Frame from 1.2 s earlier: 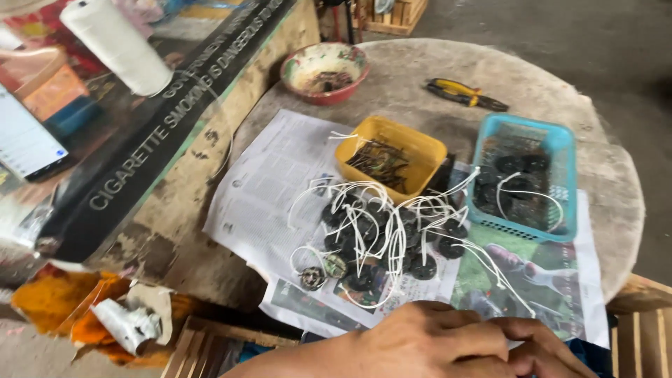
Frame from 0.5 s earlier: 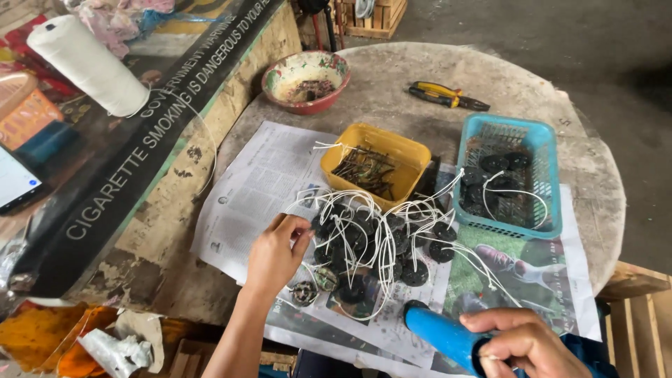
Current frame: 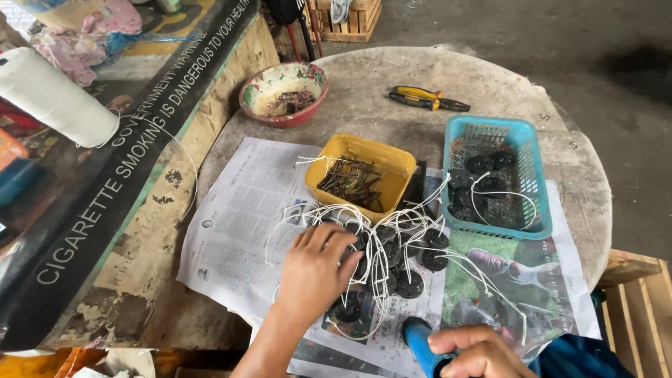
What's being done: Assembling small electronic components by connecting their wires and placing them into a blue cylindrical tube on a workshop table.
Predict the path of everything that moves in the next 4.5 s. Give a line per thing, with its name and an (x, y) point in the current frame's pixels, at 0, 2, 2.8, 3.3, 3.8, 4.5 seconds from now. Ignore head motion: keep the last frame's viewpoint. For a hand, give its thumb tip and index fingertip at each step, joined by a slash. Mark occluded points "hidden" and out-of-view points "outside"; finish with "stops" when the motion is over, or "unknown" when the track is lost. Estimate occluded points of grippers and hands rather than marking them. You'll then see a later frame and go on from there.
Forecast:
blue tube with a dark round end cap and white string: (426, 349) hidden outside outside (474, 362) (433, 306)
thin rusty nail: hidden hidden (259, 267) (264, 265) (273, 262) hidden
left hand: (358, 250)/(350, 241) (359, 165)/(354, 168) (248, 257)/(253, 255) (251, 255)/(255, 254) (259, 253)/(262, 252) (248, 259)/(262, 264)

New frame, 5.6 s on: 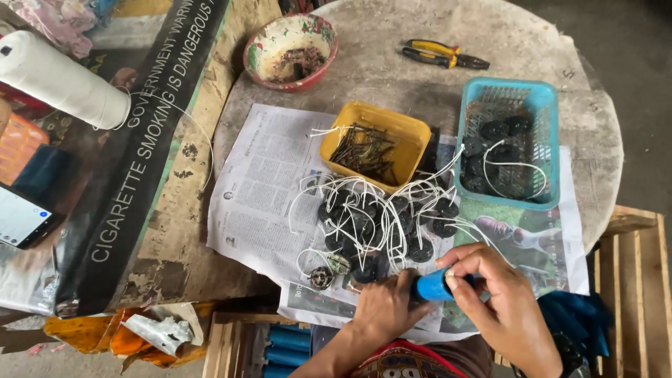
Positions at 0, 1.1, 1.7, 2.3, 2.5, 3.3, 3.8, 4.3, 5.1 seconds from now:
blue tube with a dark round end cap and white string: (439, 286) (443, 295) (443, 292) (448, 287) (448, 288) (438, 293) (439, 292) (443, 292) (449, 302)
thin rusty nail: hidden hidden hidden hidden hidden hidden (426, 294) (437, 300) (448, 304)
left hand: (430, 303)/(411, 279) (429, 292)/(440, 284) (431, 293)/(439, 286) (442, 313)/(433, 305) (443, 311)/(433, 305) (410, 291)/(412, 316) (419, 304)/(420, 327) (429, 312)/(436, 329) (435, 308)/(417, 330)
right hand: (453, 275)/(455, 283) (460, 278)/(450, 281) (459, 274)/(452, 280) (462, 274)/(456, 280) (463, 275)/(458, 281) (441, 302)/(438, 277) (440, 306)/(431, 270) (443, 304)/(447, 275) (475, 301)/(457, 289)

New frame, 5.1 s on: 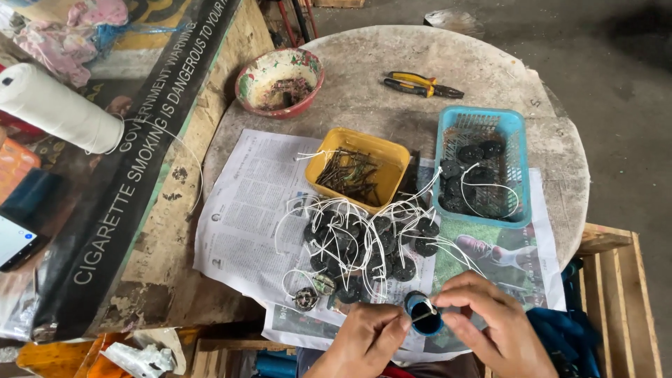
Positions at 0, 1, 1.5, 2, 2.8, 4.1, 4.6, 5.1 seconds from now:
blue tube with a dark round end cap and white string: (423, 314) (415, 316) (459, 288) (407, 302) (408, 308) (403, 312) (405, 301) (396, 298)
left hand: (409, 319)/(394, 343) (402, 323)/(391, 341) (392, 333)/(377, 270) (389, 332)/(377, 280) (415, 339)/(400, 278) (377, 308)/(384, 290) (373, 294)/(379, 295) (373, 298)/(363, 308)
right hand: (447, 312)/(432, 302) (414, 337)/(413, 304) (523, 303)/(519, 258) (453, 298)/(457, 274) (410, 326)/(414, 284) (398, 334)/(395, 283) (408, 320)/(393, 274) (402, 315)/(392, 273)

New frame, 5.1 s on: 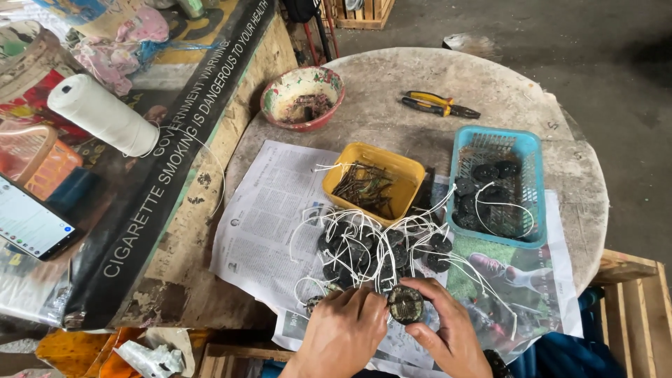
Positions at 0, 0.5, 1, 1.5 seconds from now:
blue tube with a dark round end cap and white string: (405, 306) (392, 306) (398, 324) (269, 343)
left hand: (382, 304)/(372, 313) (392, 327)/(376, 282) (371, 340)/(364, 294) outside/(276, 326)
right hand: (410, 322)/(402, 282) (395, 321)/(390, 285) (382, 332)/(380, 293) outside/(302, 300)

